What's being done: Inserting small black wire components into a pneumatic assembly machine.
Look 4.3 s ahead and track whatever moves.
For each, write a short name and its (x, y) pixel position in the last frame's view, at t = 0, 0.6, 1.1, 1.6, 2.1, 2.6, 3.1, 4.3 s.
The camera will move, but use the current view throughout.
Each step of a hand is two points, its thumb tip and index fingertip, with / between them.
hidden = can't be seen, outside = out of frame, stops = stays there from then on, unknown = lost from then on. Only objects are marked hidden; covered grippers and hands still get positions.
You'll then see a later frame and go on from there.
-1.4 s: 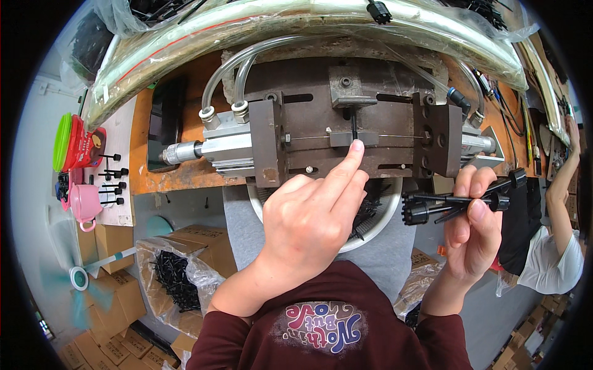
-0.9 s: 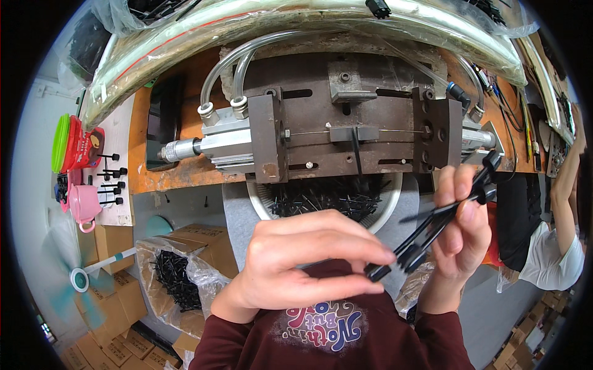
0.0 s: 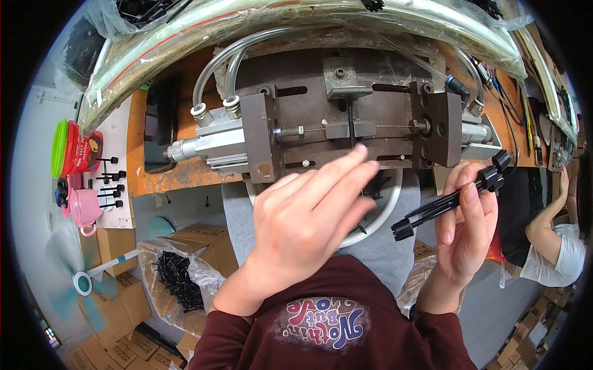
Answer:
bunch of black plastic pins: (451, 200) (489, 194) (452, 234) (414, 235) (446, 218) hidden hidden hidden
black plastic pin with knob head: hidden (359, 157) (351, 118) (353, 153) hidden hidden hidden hidden
black plastic pin with knob head: hidden hidden hidden (377, 180) (351, 120) hidden hidden hidden
black plastic pin with knob head: hidden hidden hidden hidden (407, 214) (381, 179) (351, 120) hidden
black plastic pin with knob head: hidden hidden hidden hidden hidden (457, 226) (456, 215) (351, 141)
left hand: (360, 205)/(365, 174) (360, 227)/(358, 202) (354, 192)/(355, 171) (372, 235)/(376, 212) (350, 193)/(353, 171) (367, 248)/(373, 218) (356, 187)/(358, 167) (328, 228)/(328, 206)
right hand: (466, 187)/(458, 177) (478, 192)/(487, 174) (423, 208)/(447, 201) (401, 210)/(408, 193) (427, 199)/(439, 189) (429, 198)/(435, 181) (411, 264)/(458, 184) (370, 194)/(373, 169)

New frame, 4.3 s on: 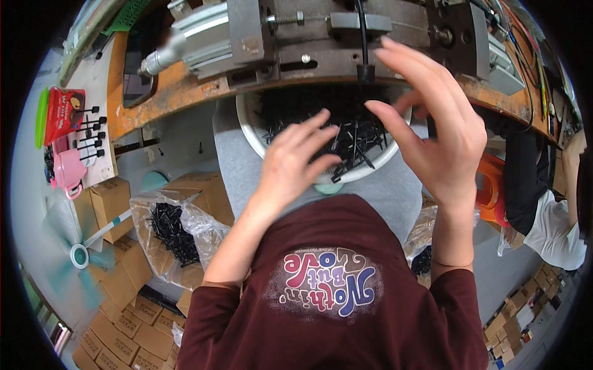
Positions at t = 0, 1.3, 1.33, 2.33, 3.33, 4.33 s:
black plastic pin with knob head: hidden hidden hidden hidden (359, 77) (362, 15)
black plastic pin with knob head: hidden hidden hidden hidden (425, 21) (440, 97)
left hand: (331, 158)/(332, 131) (265, 138)/(240, 115) (265, 140)/(240, 116) (268, 138)/(245, 116) (358, 156)/(361, 117) (367, 97)/(367, 73)
right hand: (386, 107)/(391, 73) (335, 235)/(335, 205) (324, 274)/(323, 252) unknown

